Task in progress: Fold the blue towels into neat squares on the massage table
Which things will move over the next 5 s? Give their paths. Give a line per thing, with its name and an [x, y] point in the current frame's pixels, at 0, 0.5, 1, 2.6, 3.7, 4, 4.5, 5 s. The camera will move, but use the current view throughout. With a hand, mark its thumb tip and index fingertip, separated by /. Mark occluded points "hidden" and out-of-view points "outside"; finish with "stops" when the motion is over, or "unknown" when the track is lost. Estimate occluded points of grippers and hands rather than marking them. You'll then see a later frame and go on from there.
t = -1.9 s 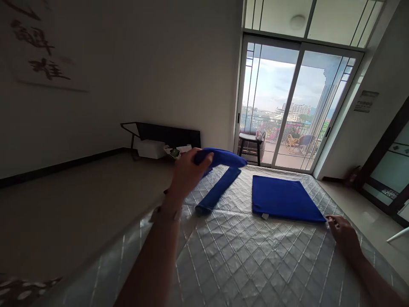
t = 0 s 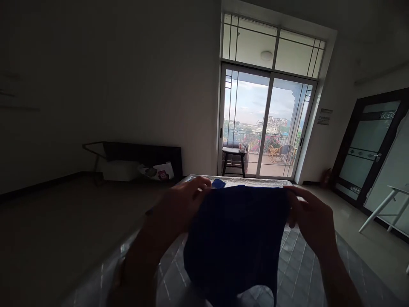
blue towel: [236, 239] [244, 240] hidden outside outside stops
left hand: [210, 187]/[211, 189] [61, 200]/[79, 201] [85, 215]/[102, 210] [137, 261]/[143, 256] [160, 263]/[164, 244] stops

